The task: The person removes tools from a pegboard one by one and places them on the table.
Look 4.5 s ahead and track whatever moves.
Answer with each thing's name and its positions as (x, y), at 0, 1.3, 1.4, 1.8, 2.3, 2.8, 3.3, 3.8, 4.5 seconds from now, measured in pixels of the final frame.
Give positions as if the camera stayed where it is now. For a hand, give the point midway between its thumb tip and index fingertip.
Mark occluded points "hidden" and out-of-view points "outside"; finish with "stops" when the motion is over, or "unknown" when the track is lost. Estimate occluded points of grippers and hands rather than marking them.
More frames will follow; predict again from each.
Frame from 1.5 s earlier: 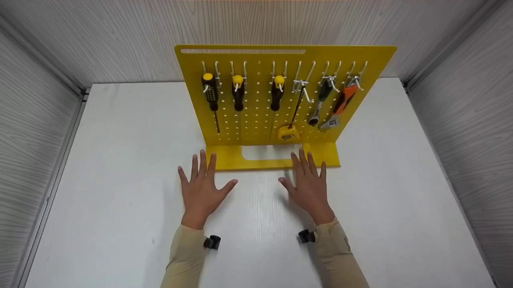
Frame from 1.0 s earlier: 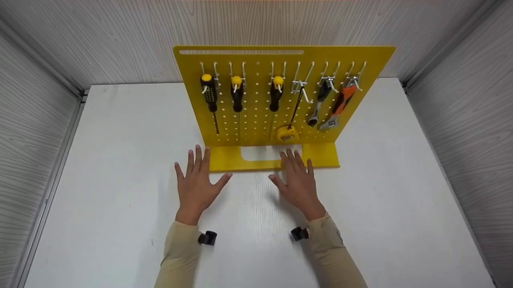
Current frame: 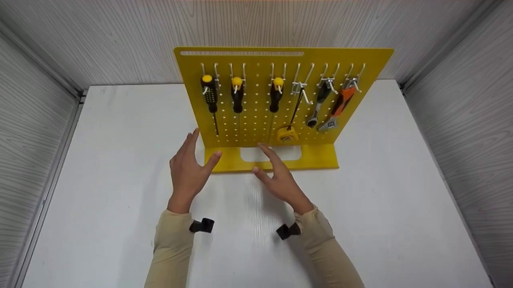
left hand: (206, 137) (205, 111) (206, 109) (208, 99) (210, 95) (210, 96) (209, 98) stops
right hand: (252, 151) (232, 148) (232, 146) (231, 135) (227, 129) (226, 128) (218, 133) (217, 139) (219, 144)

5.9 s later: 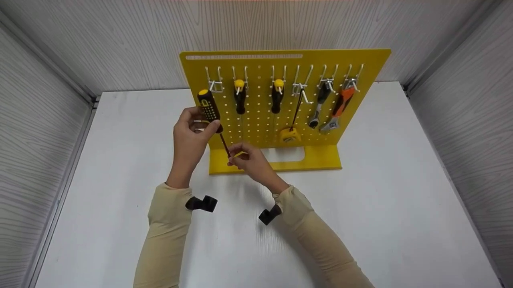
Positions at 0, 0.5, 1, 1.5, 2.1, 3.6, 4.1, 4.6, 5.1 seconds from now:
black screwdriver with yellow dotted grip: (215, 120) (214, 121) (213, 124) (213, 126) (217, 131) (230, 156) (231, 165) (232, 172) (232, 180)
left hand: (210, 111) (209, 115) (207, 119) (205, 121) (199, 123) (203, 150) (206, 161) (208, 170) (208, 176)
right hand: (225, 151) (230, 152) (239, 147) (243, 146) (250, 144) (266, 156) (267, 163) (267, 170) (266, 178)

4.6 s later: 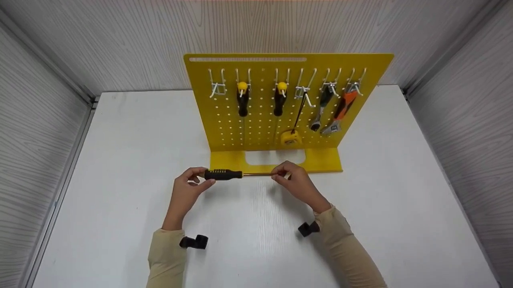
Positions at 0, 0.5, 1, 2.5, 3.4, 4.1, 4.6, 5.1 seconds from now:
black screwdriver with yellow dotted grip: (233, 174) (233, 183) (232, 188) (234, 192) stops
left hand: (208, 172) (209, 179) (208, 185) (209, 188) (210, 190) (210, 189) (209, 187) (210, 179)
right hand: (268, 173) (268, 181) (267, 185) (267, 188) (267, 187) (266, 187) (268, 184) (266, 179)

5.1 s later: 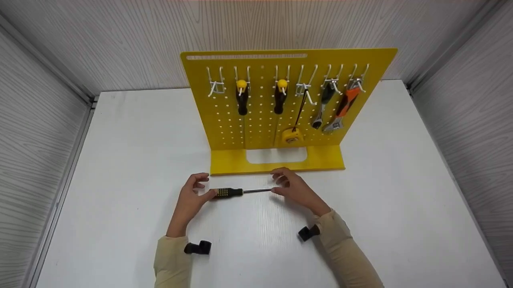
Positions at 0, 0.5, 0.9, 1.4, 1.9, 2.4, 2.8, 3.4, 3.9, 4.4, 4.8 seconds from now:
left hand: (211, 178) (213, 164) (217, 152) (223, 138) (232, 127) (239, 123) (242, 126) (247, 128) (252, 128) (253, 130) (248, 133)
right hand: (267, 178) (267, 166) (265, 158) (259, 155) (258, 152) (255, 151) (254, 151) (252, 148) (252, 144) (251, 145) (250, 152)

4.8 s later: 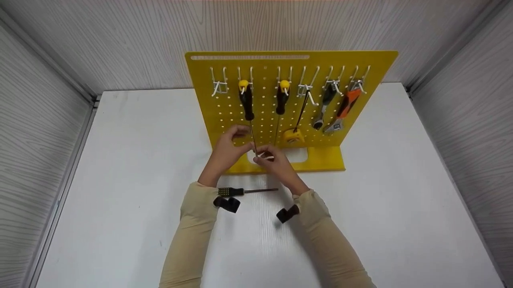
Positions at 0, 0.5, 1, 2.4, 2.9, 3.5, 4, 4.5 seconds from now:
long black screwdriver with yellow cap: (249, 117) (249, 119) (249, 121) (248, 123) (248, 125) (247, 129) (242, 135) (238, 141)
left hand: (250, 133) (246, 124) (247, 113) (247, 114) (247, 117) (240, 117) (231, 116) (220, 121)
right hand: (251, 152) (251, 161) (252, 166) (252, 171) (252, 173) (254, 174) (257, 174) (263, 172)

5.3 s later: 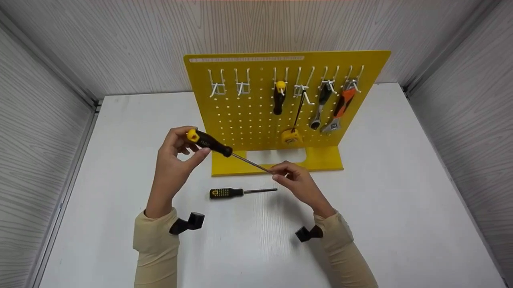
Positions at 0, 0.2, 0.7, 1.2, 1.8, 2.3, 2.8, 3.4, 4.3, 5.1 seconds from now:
long black screwdriver with yellow cap: (228, 152) (227, 156) (228, 167) (230, 180) (231, 193) (232, 198) (233, 202) (236, 204) stops
left hand: (201, 137) (199, 142) (201, 158) (204, 177) (207, 191) (207, 199) (208, 201) stops
right hand: (267, 170) (270, 170) (276, 172) (279, 178) (279, 185) (280, 190) (281, 194) stops

